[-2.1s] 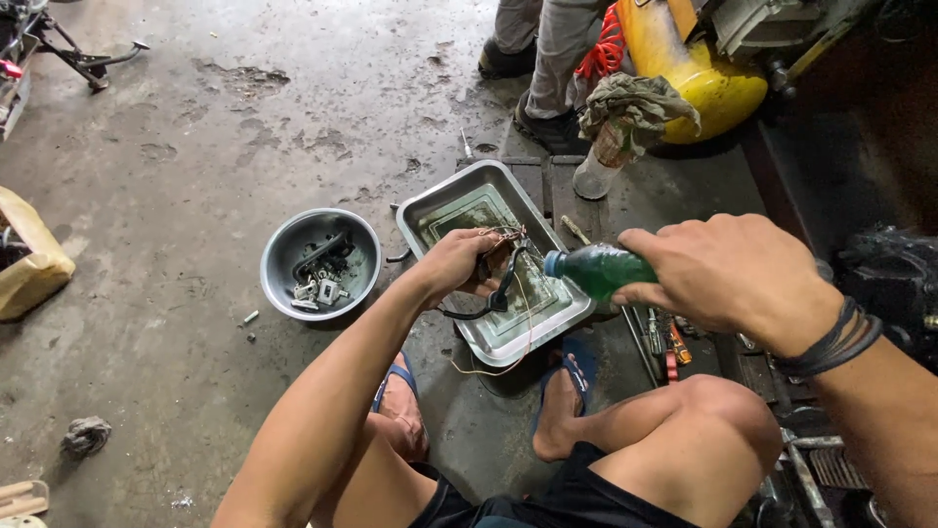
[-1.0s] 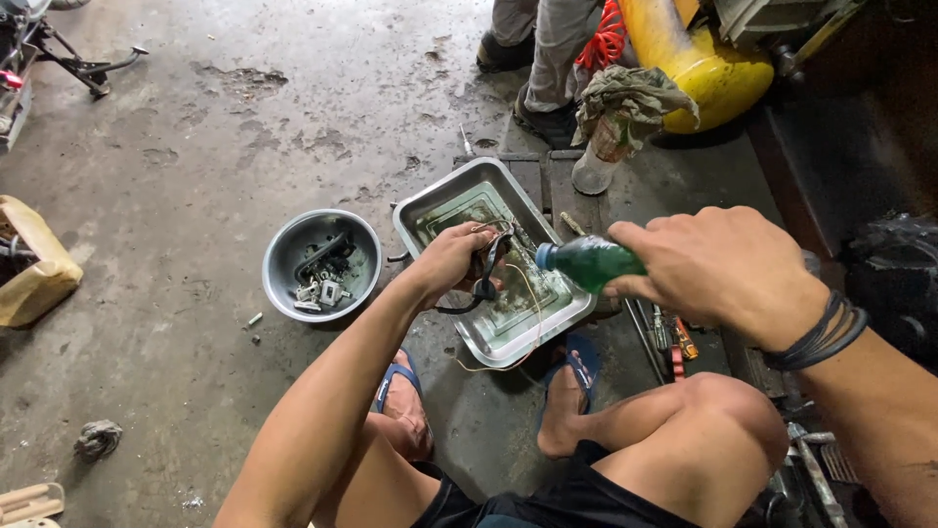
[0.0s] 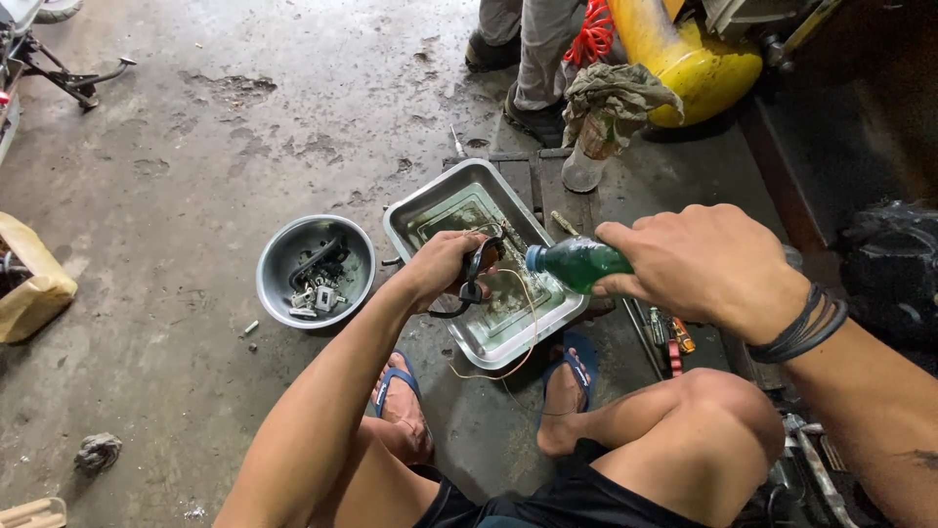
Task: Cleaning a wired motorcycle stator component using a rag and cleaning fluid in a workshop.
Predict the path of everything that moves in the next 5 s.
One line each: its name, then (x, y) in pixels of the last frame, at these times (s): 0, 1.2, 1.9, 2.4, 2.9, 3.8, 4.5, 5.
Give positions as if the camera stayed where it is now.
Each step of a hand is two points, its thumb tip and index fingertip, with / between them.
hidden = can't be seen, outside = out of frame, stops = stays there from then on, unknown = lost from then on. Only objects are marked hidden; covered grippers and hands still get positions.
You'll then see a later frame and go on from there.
plastic bottle of green fluid with blue cap: (594, 265) (628, 272) (556, 143) (531, 148) (546, 155) stops
copper stator coil with wires: (482, 258) (471, 254) (470, 263) (473, 255) (479, 255) (475, 250) (473, 249) (468, 236)
left hand: (478, 238)/(495, 250) (470, 232)/(489, 244) (482, 246)/(483, 236) (485, 248)/(483, 239) (484, 247)/(483, 241) (480, 240)/(473, 230) (479, 240)/(472, 229) (466, 226)/(462, 220)
right hand: (608, 291)/(629, 246) (628, 303)/(617, 243) (531, 159)/(580, 103) (518, 164)/(555, 113) (545, 184)/(580, 127) (549, 254)/(544, 266) (548, 247)/(546, 263) (543, 213)/(528, 259)

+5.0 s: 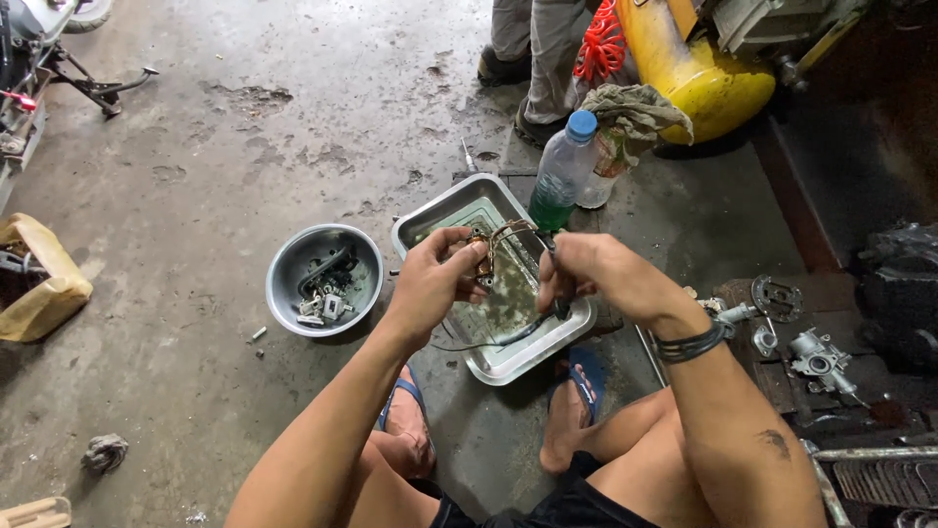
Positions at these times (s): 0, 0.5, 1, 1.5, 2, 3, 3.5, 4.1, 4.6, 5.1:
copper stator coil with wires: (482, 257) (479, 252) (492, 244) (508, 263) (514, 257) (500, 250) (490, 225) (532, 253) (535, 251) (545, 249)
left hand: (481, 246)/(477, 239) (476, 242)/(472, 228) (491, 241)/(479, 213) (507, 266)/(507, 240) (520, 263)/(504, 234) (497, 274)/(476, 239) (496, 242)/(470, 211) (556, 258)/(519, 236) stops
right hand: (558, 237)/(542, 282) (600, 279)/(584, 251) (665, 259)/(644, 194) (662, 255)/(650, 211) (649, 233)/(651, 181) (663, 284)/(667, 249) (720, 294)/(708, 241) (736, 243)/(745, 244) (708, 272)/(712, 276) (760, 215)/(761, 226)

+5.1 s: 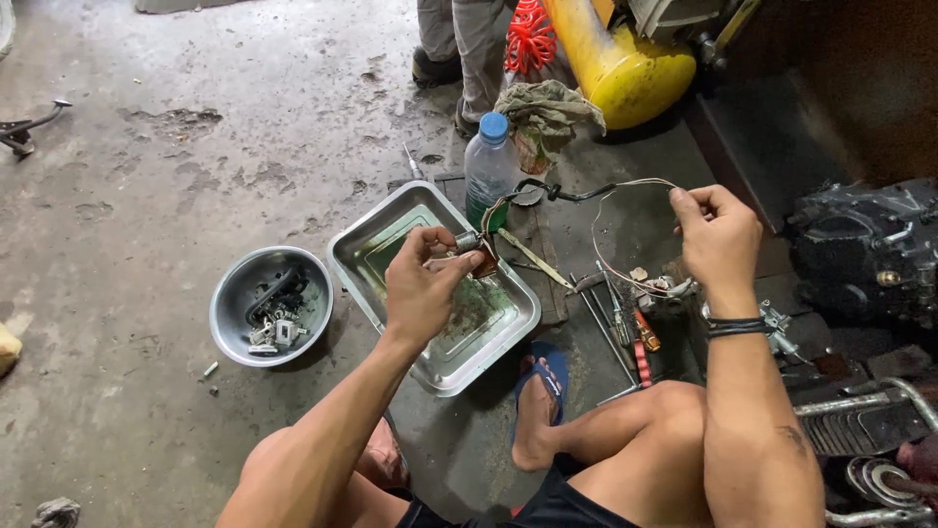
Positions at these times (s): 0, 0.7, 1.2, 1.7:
copper stator coil with wires: (476, 252) (487, 254) (502, 234) (669, 270)
left hand: (478, 256)/(451, 242) (467, 243)/(455, 236) (471, 242)/(465, 219) (485, 269)/(486, 248)
right hand: (677, 198)/(679, 208) (712, 198)/(716, 199) (766, 95)/(803, 90) (862, 104)/(913, 99)

